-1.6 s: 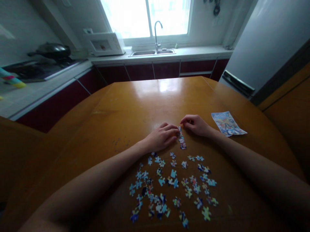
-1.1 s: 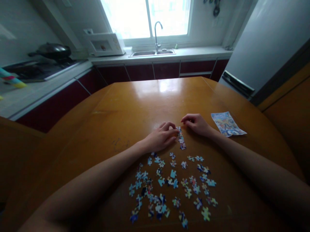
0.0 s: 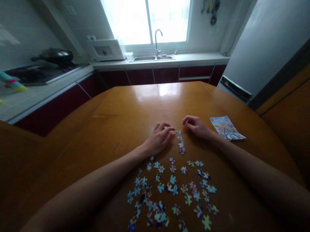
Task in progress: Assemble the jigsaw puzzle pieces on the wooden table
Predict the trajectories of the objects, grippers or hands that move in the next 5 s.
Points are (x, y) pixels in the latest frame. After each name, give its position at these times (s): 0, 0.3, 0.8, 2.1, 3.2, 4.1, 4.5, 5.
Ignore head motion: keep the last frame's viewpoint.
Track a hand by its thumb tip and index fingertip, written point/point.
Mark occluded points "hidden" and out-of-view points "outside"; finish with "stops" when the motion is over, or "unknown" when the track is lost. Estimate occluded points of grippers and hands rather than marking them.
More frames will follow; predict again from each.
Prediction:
light blue puzzle piece: (161, 169) (161, 169) (162, 170) (180, 129) stops
left hand: (172, 134)/(176, 131) (162, 129)/(168, 127) (165, 130)/(169, 128) (176, 142)/(181, 138) stops
right hand: (186, 125)/(184, 126) (172, 144)/(170, 146) (165, 169)/(166, 169) (179, 128)/(178, 128) stops

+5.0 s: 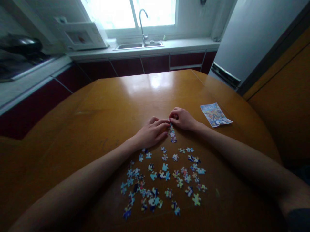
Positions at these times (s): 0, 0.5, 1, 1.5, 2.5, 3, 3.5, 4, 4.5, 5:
turquoise puzzle piece: (154, 176) (154, 176) (154, 176) (154, 176) (154, 176) (154, 176) (154, 176) (153, 156) (173, 116) (178, 120)
left hand: (168, 134)/(172, 127) (168, 133)/(173, 127) (167, 132)/(171, 126) (160, 124)/(163, 119) (156, 122)/(159, 119) (157, 122)/(160, 119) (158, 122)/(161, 119) (159, 123)/(161, 120) (155, 121)/(159, 119) (155, 121)/(158, 117)
right hand: (170, 119)/(170, 121) (174, 120)/(170, 123) (173, 119)/(170, 122) (174, 117)/(169, 121) (162, 142)/(159, 146) (154, 177)/(148, 182) (154, 173)/(155, 175) (157, 156)/(156, 155) (173, 116)/(173, 116) (181, 119)/(180, 119)

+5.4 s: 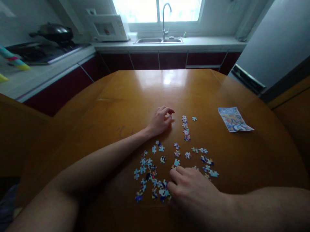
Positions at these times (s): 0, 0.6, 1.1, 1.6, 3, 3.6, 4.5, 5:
pale green-blue puzzle piece: (170, 197) (180, 139) (185, 111) (184, 115) (189, 110) (183, 114) stops
left hand: (170, 116)/(174, 114) (173, 118)/(175, 117) (182, 129)/(187, 121) stops
right hand: (169, 198)/(172, 195) (177, 188)/(175, 187) (187, 111)/(186, 112) (185, 114)/(183, 115) (188, 111)/(189, 111) (183, 112)/(182, 113) (184, 115)/(184, 117) (184, 115)/(183, 117)

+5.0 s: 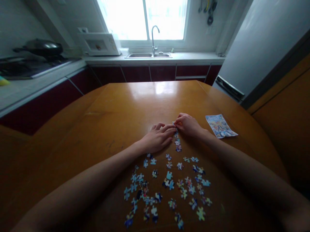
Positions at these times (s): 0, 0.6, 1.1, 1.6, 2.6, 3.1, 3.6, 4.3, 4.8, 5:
left hand: (172, 139)/(178, 132) (171, 136)/(176, 133) (167, 131)/(172, 130) (169, 134)/(173, 133) (173, 156)/(183, 151) (171, 137)/(173, 138) (168, 155)/(171, 155) (162, 173)/(161, 175) (149, 157)/(152, 156) (150, 162)/(152, 163)
right hand: (175, 124)/(175, 126) (175, 124)/(175, 125) (176, 121)/(175, 122) (179, 120)/(174, 122) (178, 120)/(174, 123) (179, 120)/(173, 120) (183, 118)/(178, 117) (192, 135)/(183, 134) (192, 145)/(186, 147) (192, 151)/(187, 156)

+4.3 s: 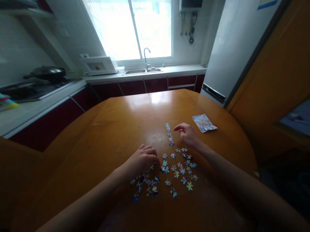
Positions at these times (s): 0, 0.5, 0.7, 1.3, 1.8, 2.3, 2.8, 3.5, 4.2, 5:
left hand: (159, 163)/(159, 164) (148, 152)/(150, 151) (149, 155)/(151, 157) (138, 143)/(141, 141) (141, 145)/(144, 145) (149, 174)/(150, 173) (156, 177)/(156, 178) (150, 159)/(151, 160) (152, 163)/(154, 163) (152, 162)/(154, 163)
right hand: (181, 131)/(174, 132) (182, 140)/(178, 142) (182, 144)/(179, 149) (184, 144)/(182, 149) (185, 144)/(181, 149) (185, 144)/(182, 149) (185, 144)/(182, 149) (166, 166)/(167, 166) (164, 169)/(160, 172) (161, 175)/(163, 174)

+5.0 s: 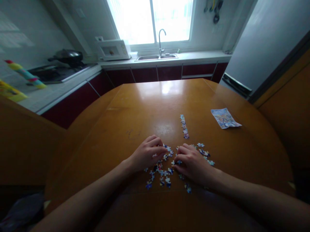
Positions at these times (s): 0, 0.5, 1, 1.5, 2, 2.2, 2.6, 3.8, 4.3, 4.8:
dark blue and white puzzle piece: (173, 163) (183, 131) (182, 136) stops
left hand: (166, 152)/(167, 153) (164, 144)/(171, 144) (175, 133)/(178, 136) (176, 139)/(183, 138) stops
right hand: (173, 166)/(176, 165) (185, 135)/(186, 135) (183, 138)/(185, 138) (183, 137)/(183, 137) (189, 136)/(183, 138) (188, 136)/(183, 138) (188, 136)/(182, 139) (190, 131)/(186, 134) (189, 136)/(186, 140) (189, 137)/(186, 140)

